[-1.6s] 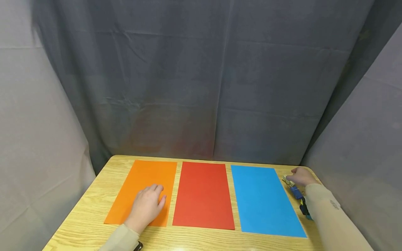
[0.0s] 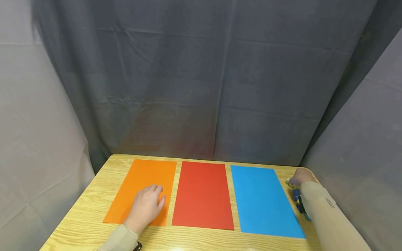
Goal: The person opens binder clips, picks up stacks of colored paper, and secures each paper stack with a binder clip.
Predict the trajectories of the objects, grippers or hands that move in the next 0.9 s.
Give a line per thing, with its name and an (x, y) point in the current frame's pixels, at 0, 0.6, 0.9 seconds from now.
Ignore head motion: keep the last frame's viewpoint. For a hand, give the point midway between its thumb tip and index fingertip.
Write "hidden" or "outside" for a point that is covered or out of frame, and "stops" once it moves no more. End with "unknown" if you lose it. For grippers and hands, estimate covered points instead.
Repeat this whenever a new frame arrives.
yellow binder clip: (290, 183) (290, 179) (287, 173)
right hand: (297, 180) (297, 176) (294, 171)

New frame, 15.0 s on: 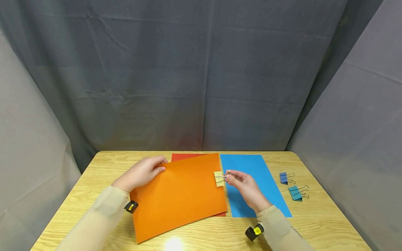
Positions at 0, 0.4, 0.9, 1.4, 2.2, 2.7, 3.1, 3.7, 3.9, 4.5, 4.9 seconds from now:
yellow binder clip: (220, 178) (219, 180) (219, 180) (220, 179) (221, 179) (221, 179) (222, 178) (223, 177) (223, 176) (220, 164) (209, 154)
left hand: (174, 167) (174, 168) (174, 168) (174, 168) (174, 169) (174, 170) (174, 170) (174, 170) (174, 170) (171, 166) (162, 164)
right hand: (232, 172) (231, 174) (231, 173) (231, 173) (232, 172) (232, 172) (233, 170) (235, 169) (236, 168) (242, 164) (246, 164)

